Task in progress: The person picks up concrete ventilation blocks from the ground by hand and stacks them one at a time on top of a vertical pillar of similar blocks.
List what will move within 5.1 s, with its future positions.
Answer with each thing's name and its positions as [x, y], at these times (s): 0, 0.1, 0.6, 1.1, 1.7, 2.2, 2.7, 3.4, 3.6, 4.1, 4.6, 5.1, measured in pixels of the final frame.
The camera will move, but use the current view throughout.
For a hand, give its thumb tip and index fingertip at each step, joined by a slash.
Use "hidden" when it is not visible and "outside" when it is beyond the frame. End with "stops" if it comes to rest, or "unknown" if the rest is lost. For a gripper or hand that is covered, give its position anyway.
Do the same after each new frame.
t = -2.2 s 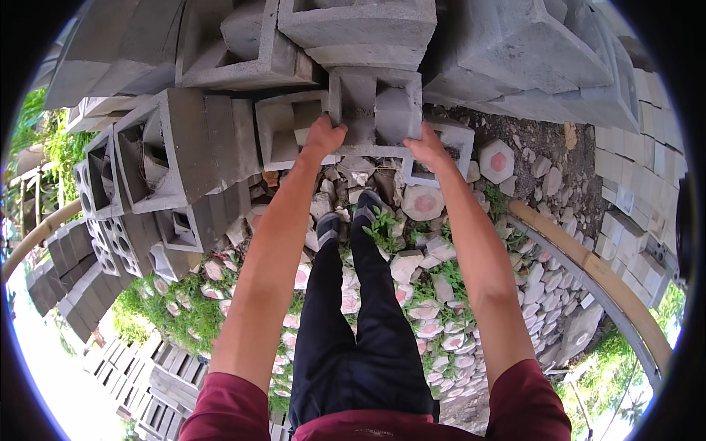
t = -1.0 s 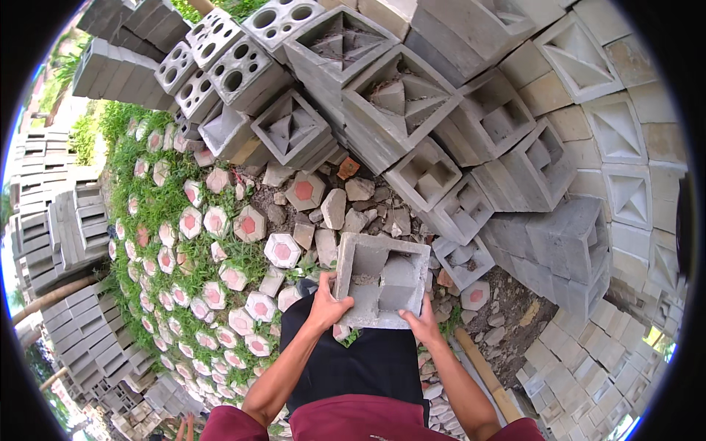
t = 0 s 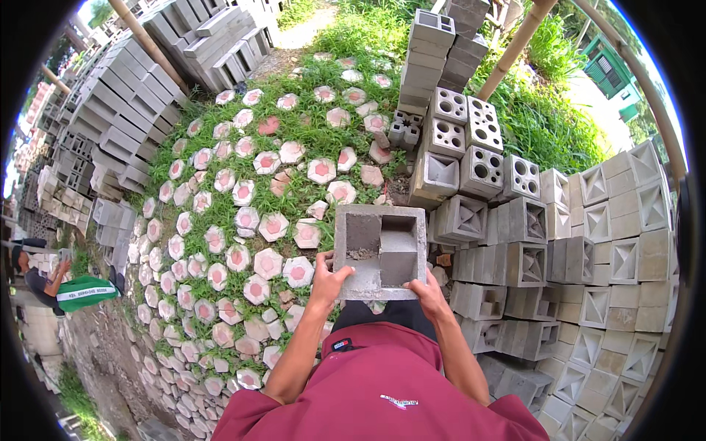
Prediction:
gray square concrete ventilation block with debris inside: [379, 251] [372, 245] [325, 218] [273, 237] [204, 227] [169, 213] [133, 210] [97, 239] [95, 244] [86, 246] [79, 250] [69, 261]
left hand: [352, 270]/[338, 254] [344, 266]/[330, 252] [318, 256]/[298, 252] [279, 275]/[263, 281] [209, 257]/[202, 266] [173, 234]/[171, 247] [138, 221]/[139, 238] [101, 252]/[104, 261] [98, 258]/[102, 266] [89, 259]/[93, 266] [80, 261]/[85, 267] [69, 271]/[72, 277]
right hand: [409, 283]/[408, 263] [405, 274]/[401, 254] [371, 217]/[353, 198] [315, 217]/[295, 204] [229, 205]/[224, 196] [184, 188]/[186, 186] [141, 181]/[142, 184] [99, 218]/[103, 219] [96, 225]/[100, 225] [85, 230]/[90, 231] [77, 236]/[82, 237] [69, 249]/[74, 248]

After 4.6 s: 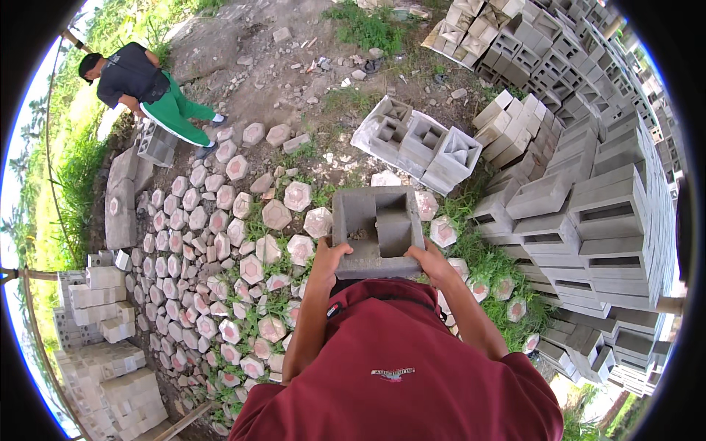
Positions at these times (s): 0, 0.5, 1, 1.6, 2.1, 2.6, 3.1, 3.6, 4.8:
gray square concrete ventilation block with debris inside: [377, 230] [364, 134] [352, 102] [373, 76] [375, 92] [376, 111] [388, 122] [421, 135] [430, 143]
left hand: [348, 249]/[337, 238] [335, 140]/[326, 135] [326, 102]/[321, 104] [360, 73]/[352, 76] [361, 83]/[352, 75] [389, 82]/[385, 87] [393, 111]/[398, 114] [432, 122]/[434, 121] [416, 107]/[421, 108]
right hand: [408, 252]/[407, 239] [389, 149]/[394, 150] [371, 108]/[370, 112] [404, 75]/[405, 105] [370, 87]/[365, 96] [371, 109]/[374, 123] [385, 122]/[394, 139] [417, 137]/[420, 159] [400, 138]/[397, 151]

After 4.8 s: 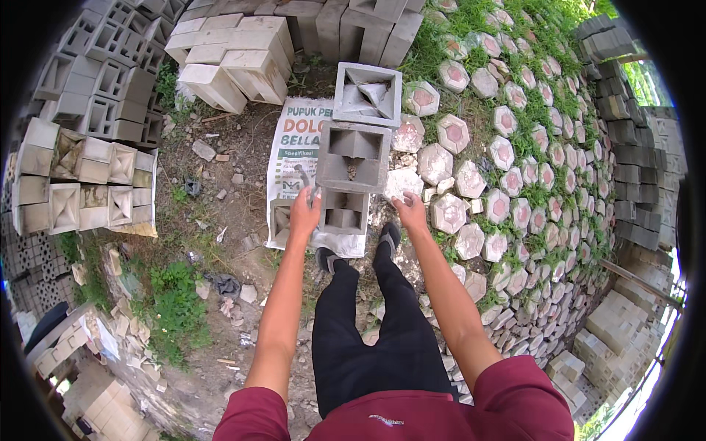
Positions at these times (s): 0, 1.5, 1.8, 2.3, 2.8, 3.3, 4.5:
left hand: [319, 195]/[309, 187] [607, 221]/[604, 219] [633, 198]/[630, 197] [646, 174]/[644, 176] [657, 172]/[655, 174] [650, 167]/[649, 169] [660, 164]/[658, 165]
right hand: [393, 197]/[405, 193] [593, 277]/[586, 279] [625, 244]/[619, 243] [634, 226]/[629, 225] [648, 203]/[645, 204] [649, 195]/[646, 196] [657, 192]/[656, 193]

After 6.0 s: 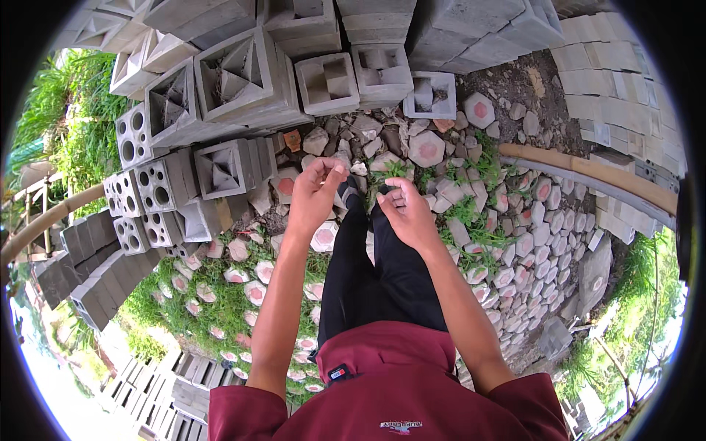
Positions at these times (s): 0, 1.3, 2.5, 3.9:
gray square concrete ventilation block: hidden outside [407, 92] [321, 307]
left hand: [341, 168]/[344, 169] outside [387, 102]/[356, 86] [346, 344]/[323, 335]
right hand: [381, 198]/[389, 184] outside [441, 93]/[440, 86] [304, 283]/[309, 273]

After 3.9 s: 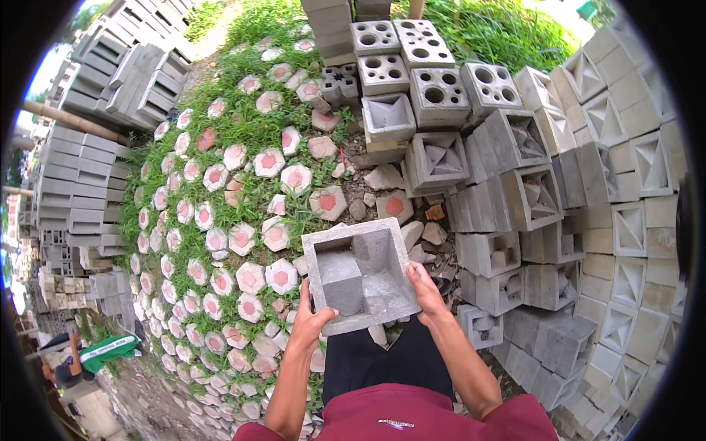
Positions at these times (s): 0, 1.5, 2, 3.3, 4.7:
gray square concrete ventilation block: [360, 276] [132, 303] [118, 348] [90, 354] [83, 355]
left hand: [335, 314]/[319, 279] [143, 357]/[148, 341] [126, 385]/[131, 376] [97, 367]/[103, 372] [86, 365]/[91, 366]
right hand: [411, 266]/[401, 263] [112, 257]/[131, 260] [101, 319]/[118, 311] [79, 342]/[87, 338] [78, 347]/[81, 346]

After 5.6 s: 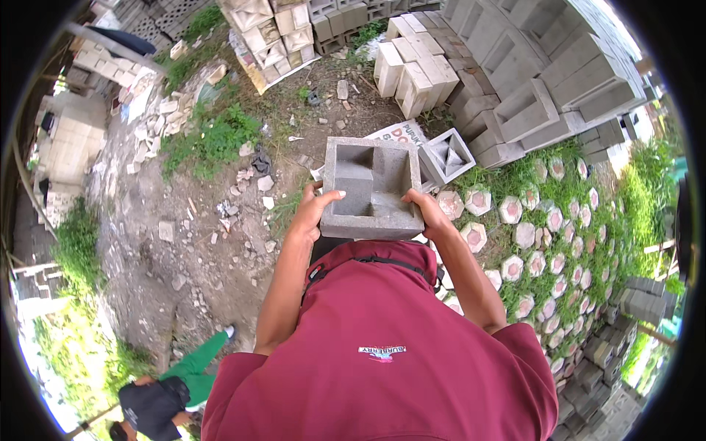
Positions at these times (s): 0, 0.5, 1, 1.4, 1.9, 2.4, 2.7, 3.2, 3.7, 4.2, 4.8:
gray square concrete ventilation block: [372, 186] [342, 208] [350, 235] [348, 220] [367, 206] [366, 206] [369, 203] [376, 199] [376, 199] [376, 199] hidden
left hand: [342, 193]/[328, 184] [314, 197]/[319, 189] [329, 226]/[336, 216] [329, 213]/[334, 206] [348, 198]/[354, 187] [351, 197]/[356, 186] [356, 193]/[360, 184] [351, 193]/[350, 195] [395, 212]/[391, 213] [464, 315]/[465, 314] [531, 343]/[530, 342]
right hand: [408, 195]/[400, 201] [347, 232]/[350, 230] [352, 254]/[356, 252] [351, 237]/[359, 233] [367, 221]/[376, 222] [368, 222]/[377, 222] [373, 220]/[382, 221] [370, 220]/[377, 220] [401, 284]/[399, 283] [442, 359]/[438, 358] [507, 379]/[504, 378]

